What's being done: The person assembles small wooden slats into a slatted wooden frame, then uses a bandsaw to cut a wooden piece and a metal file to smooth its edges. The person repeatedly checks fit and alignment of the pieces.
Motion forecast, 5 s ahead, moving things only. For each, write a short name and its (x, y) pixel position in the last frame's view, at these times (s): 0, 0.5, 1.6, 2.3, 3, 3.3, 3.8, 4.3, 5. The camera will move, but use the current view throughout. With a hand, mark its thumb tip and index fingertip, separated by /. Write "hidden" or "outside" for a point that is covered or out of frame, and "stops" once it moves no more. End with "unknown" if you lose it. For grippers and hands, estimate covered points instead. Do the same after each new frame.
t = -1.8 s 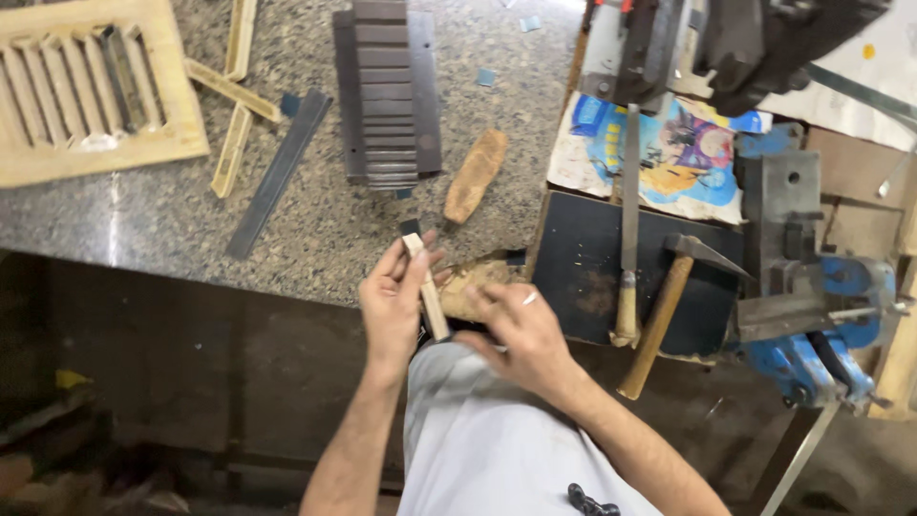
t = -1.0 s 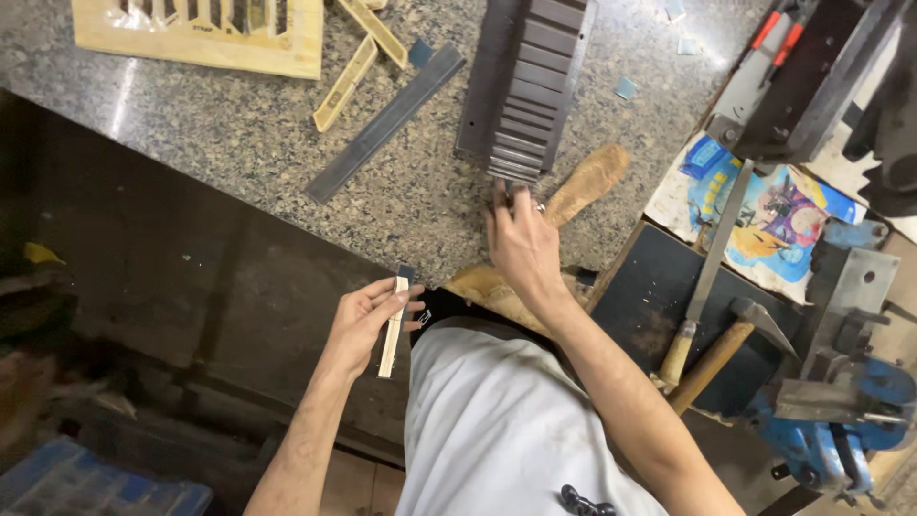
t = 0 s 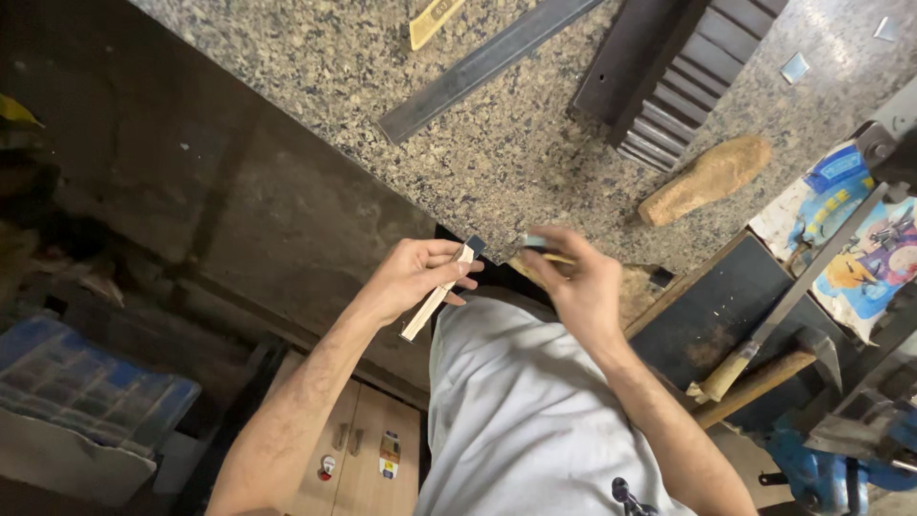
pale wooden slat with dark metal strip: (441, 290) (443, 290) (447, 289) (447, 288) (470, 342) (469, 355) (477, 341) (452, 333) (462, 329)
small blue-grey metal square: (534, 241) (475, 238) (479, 238) (524, 242) (572, 246) (579, 252) (583, 235) (593, 252) (593, 252)
left hand: (462, 263)/(474, 253) (467, 263)/(482, 252) (472, 259)/(486, 250) (468, 257)/(481, 247) (496, 319)/(516, 303) (499, 331)/(521, 318) (506, 315)/(525, 304) (476, 306)/(487, 292) (490, 303)/(496, 291)
right hand: (532, 254)/(534, 227) (489, 255)/(486, 231) (503, 280)/(483, 245) (520, 275)/(506, 248) (578, 256)/(582, 226) (586, 260)/(589, 231) (591, 242)/(599, 219) (686, 287)/(700, 273) (761, 328)/(766, 322)

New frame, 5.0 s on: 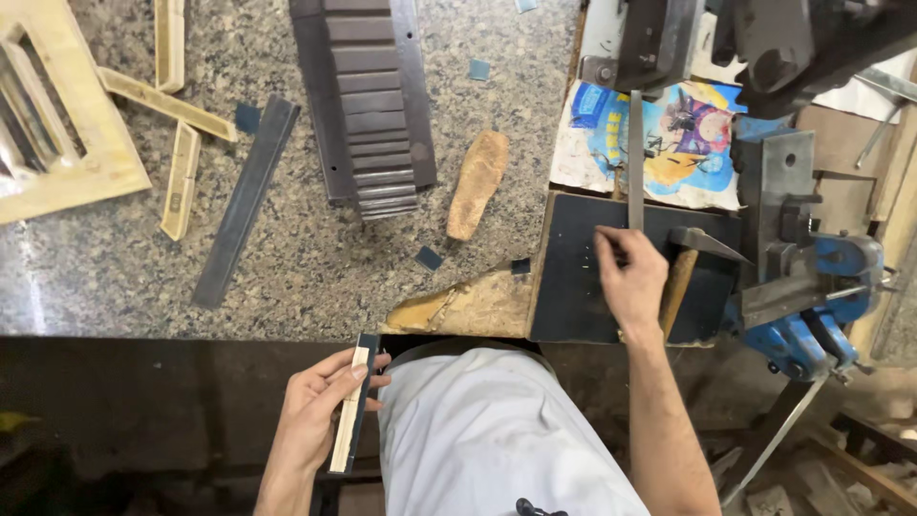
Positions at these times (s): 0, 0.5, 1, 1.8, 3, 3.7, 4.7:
pale wooden slat with dark metal strip: (354, 404) (358, 405) (355, 410) (311, 427) (414, 409) (463, 397) (428, 366)
metal file with wooden handle: (636, 209) (636, 209) (636, 209) (636, 209) (650, 250) (694, 222) (668, 209)
left hand: (360, 369)/(373, 350) (365, 369)/(378, 349) (359, 375)/(370, 351) (305, 394)/(322, 364) (428, 370)/(429, 352) (468, 365)/(461, 350) (443, 326)/(448, 312)
right hand: (600, 234)/(601, 226) (649, 212)/(654, 205) (510, 246)/(512, 231) (392, 230)/(364, 184) (651, 282)/(664, 262) (683, 260)/(698, 232) (619, 237)/(641, 212)

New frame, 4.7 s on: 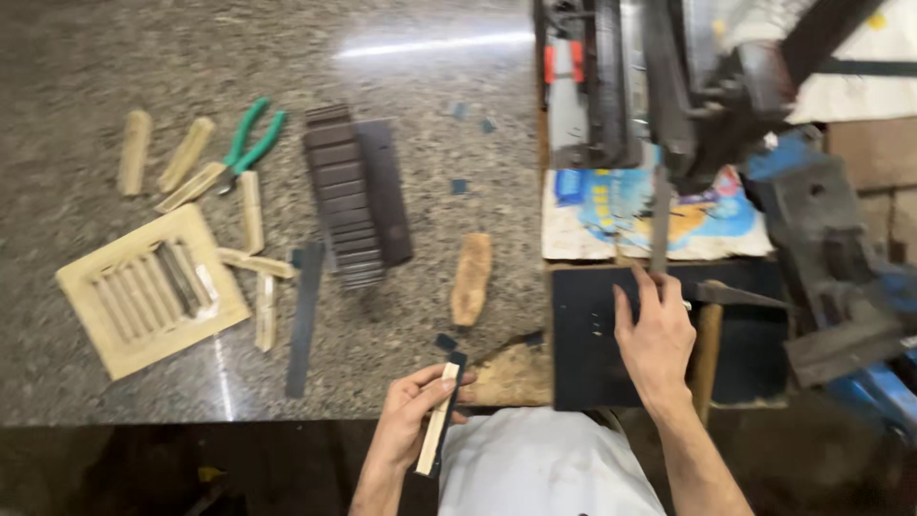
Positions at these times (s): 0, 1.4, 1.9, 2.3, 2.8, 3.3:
pale wooden slat with dark metal strip: (440, 416) outside (281, 483) (317, 477) (497, 494) (544, 482)
metal file with wooden handle: (659, 258) (624, 292) stops
small thin metal scriber: hidden hidden (283, 184) (391, 324) (577, 416) (574, 440)
left hand: (449, 381)/(463, 368) (333, 494)/(350, 464) (274, 458)/(300, 433) (321, 448)/(346, 431) (507, 465)/(520, 454) (554, 453)/(561, 440)
right hand: (615, 290)/(632, 264) (290, 208)/(290, 192) (305, 196)/(300, 184) (382, 348)/(386, 310) (582, 431)/(576, 407) (585, 454)/(574, 433)

